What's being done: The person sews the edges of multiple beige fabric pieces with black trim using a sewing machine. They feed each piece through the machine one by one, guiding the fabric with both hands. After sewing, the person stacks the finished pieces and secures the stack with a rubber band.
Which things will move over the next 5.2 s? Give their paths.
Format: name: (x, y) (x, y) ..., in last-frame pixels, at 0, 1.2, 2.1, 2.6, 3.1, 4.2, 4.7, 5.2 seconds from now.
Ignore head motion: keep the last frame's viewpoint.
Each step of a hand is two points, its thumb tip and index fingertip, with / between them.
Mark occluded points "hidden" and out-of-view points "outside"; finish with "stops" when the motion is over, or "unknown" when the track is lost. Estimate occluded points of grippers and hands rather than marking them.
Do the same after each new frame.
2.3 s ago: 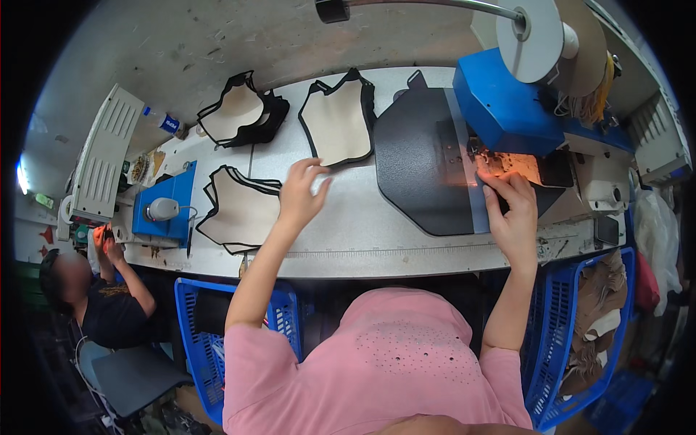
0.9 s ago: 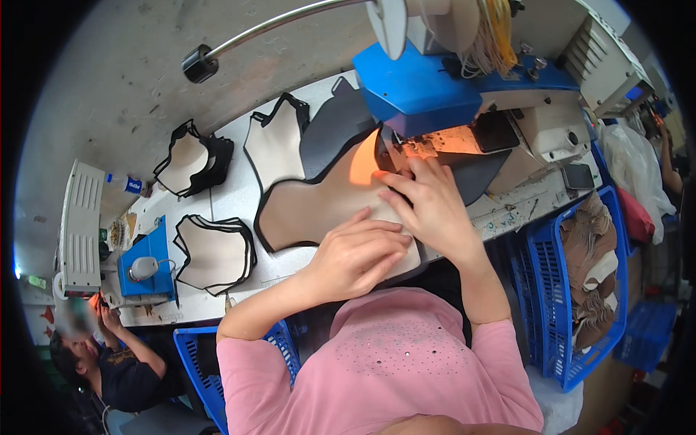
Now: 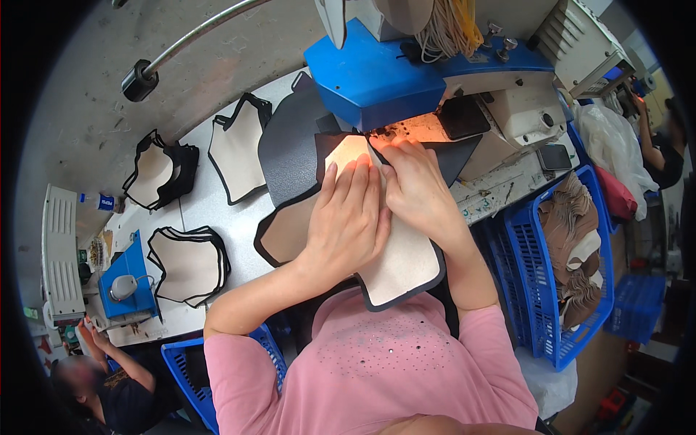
beige fabric piece with black trim: (353, 217) (323, 158) (309, 180) (301, 171) (295, 164) (310, 134) (216, 161) (185, 264)
left hand: (377, 211)/(372, 166) (357, 176)/(357, 142) (352, 171)/(350, 153) (351, 177)/(357, 149) (333, 155)/(350, 135) (327, 122)/(325, 116) (208, 175)/(212, 121) (226, 230)/(221, 218)
right hand: (388, 166)/(378, 142) (391, 155)/(386, 147) (396, 162)/(392, 154) (397, 159)/(390, 151) (398, 163)/(392, 154) (378, 164)/(371, 151) (386, 165)/(377, 148) (389, 164)/(380, 148)

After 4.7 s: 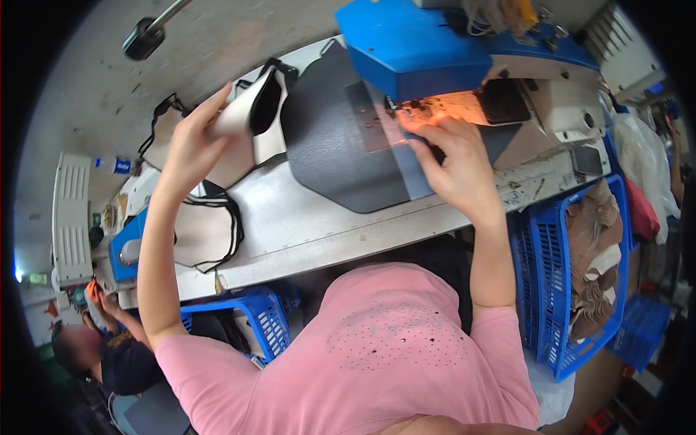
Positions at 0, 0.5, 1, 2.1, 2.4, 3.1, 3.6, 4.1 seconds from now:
beige fabric piece with black trim: (234, 125) (197, 232) stops
beige fabric piece with black trim: (270, 130) (270, 130) (256, 100) (373, 199) (372, 193) (346, 140) (323, 94) (321, 149)
left hand: (225, 140)/(233, 85) (243, 197)/(239, 184) (242, 117)/(247, 121) (391, 211)/(389, 163) (390, 190)/(390, 146) (391, 159)/(378, 126) (356, 114)/(379, 104) (363, 147)/(380, 119)
right hand: (417, 142)/(408, 123) (420, 141)/(412, 123) (420, 142)/(414, 126) (417, 150)/(413, 128) (414, 128)/(411, 113) (427, 142)/(422, 130) (426, 145)/(423, 131) (428, 151)/(424, 139)

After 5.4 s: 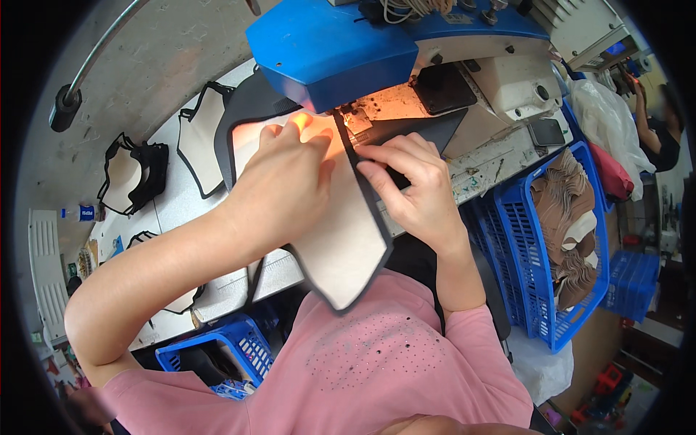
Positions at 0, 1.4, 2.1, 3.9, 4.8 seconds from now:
beige fabric piece with black trim: (299, 201) (130, 251) (152, 234) stops
beige fabric piece with black trim: (201, 136) (201, 136) (201, 136) (324, 217) (297, 187)
left hand: (321, 168)/(320, 141) (141, 273)/(155, 233) (207, 200)/(195, 184) (349, 199)/(338, 151) (347, 172)/(323, 135)
right hand: (371, 166)/(365, 155) (362, 150)/(353, 136) (367, 147)/(360, 135) (363, 158)/(353, 130) (365, 143)/(360, 127)

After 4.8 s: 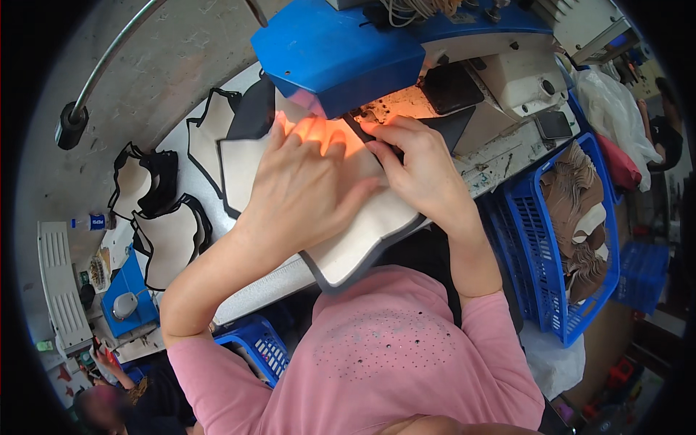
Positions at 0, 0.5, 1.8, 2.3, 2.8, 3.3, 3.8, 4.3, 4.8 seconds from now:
beige fabric piece with black trim: (310, 190) (281, 138) (277, 173) (293, 208) (329, 199) (297, 135) (180, 183) (162, 253) (164, 246)
beige fabric piece with black trim: (209, 136) (209, 136) (209, 136) (209, 136) (209, 136) (209, 136) (209, 136) (209, 136) (203, 149)
left hand: (359, 175)/(333, 138) (332, 164)/(327, 129) (309, 156)/(325, 132) (300, 154)/(323, 124) (330, 160)/(314, 126) (274, 103)/(272, 81) (178, 172)/(173, 130) (186, 222)/(186, 209) (242, 167)/(240, 166)
right hand: (376, 144)/(369, 129) (371, 145)/(365, 125) (377, 149)/(367, 138) (381, 155)/(371, 143) (373, 165)/(367, 155) (358, 154)/(347, 137) (366, 155)/(356, 135) stops

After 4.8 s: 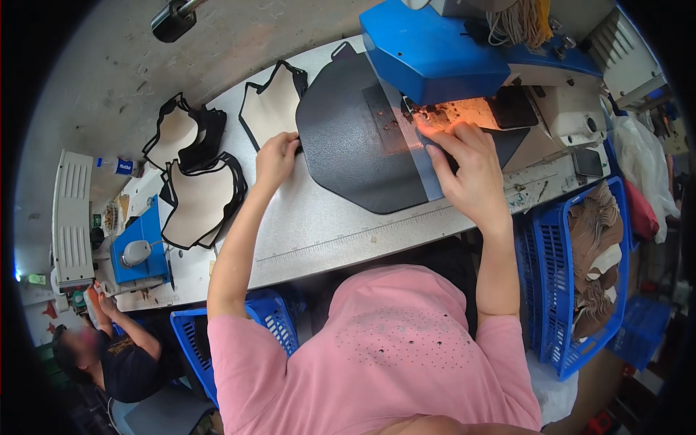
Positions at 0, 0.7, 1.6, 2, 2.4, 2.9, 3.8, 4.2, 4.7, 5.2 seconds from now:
beige fabric piece with black trim: (271, 109) (380, 194) (425, 187) (424, 158) (429, 128) (407, 92) (416, 151) (412, 121) (441, 171) (452, 143)
left hand: (291, 141)/(289, 140) (383, 195)/(375, 155) (419, 182)/(415, 148) (417, 178)/(412, 135) (395, 160)/(395, 137) (360, 127)/(392, 113) (397, 162)/(410, 135) (373, 129)/(400, 115) (390, 152)/(396, 129) (394, 129)/(377, 103)
right hand: (432, 150)/(425, 131) (428, 194)/(421, 172) (431, 136)/(425, 119) (441, 141)/(435, 134) (441, 143)/(435, 132) (444, 147)/(441, 130) (447, 148)/(439, 135) (446, 152)/(438, 138) (443, 154)/(437, 140) (436, 154)/(430, 145)

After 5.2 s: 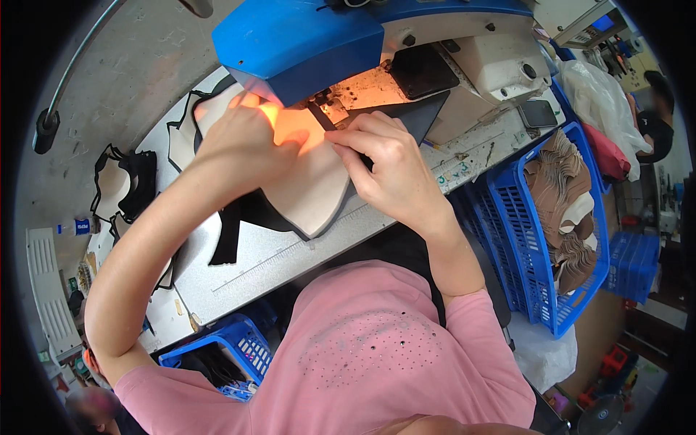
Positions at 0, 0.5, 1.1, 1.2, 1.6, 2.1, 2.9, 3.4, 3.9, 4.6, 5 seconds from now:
beige fabric piece with black trim: (272, 158) (230, 111) (142, 255) (141, 254) (138, 249) stops
beige fabric piece with black trim: (184, 133) (184, 133) (184, 133) (184, 133) (184, 133) (187, 163) (210, 256) (249, 225) (235, 210) (223, 130) (200, 123)
left hand: (296, 132)/(277, 108) (243, 92)/(228, 67) (156, 249)/(160, 229) (166, 222)/(167, 212) (237, 169)/(235, 158) (220, 178)/(225, 179) (312, 206)/(303, 165) (331, 191)/(314, 144) (330, 163)/(312, 145) (286, 148)/(297, 119) (271, 130)/(289, 111)
right hand: (342, 148)/(334, 139) (333, 143)/(321, 132) (343, 143)/(329, 132) (345, 143)/(330, 131) (347, 143)/(333, 132) (346, 144)/(333, 134) (340, 186)/(329, 166) (336, 139)/(324, 115) (353, 142)/(347, 125) (351, 138)/(344, 125) (358, 142)/(351, 125)

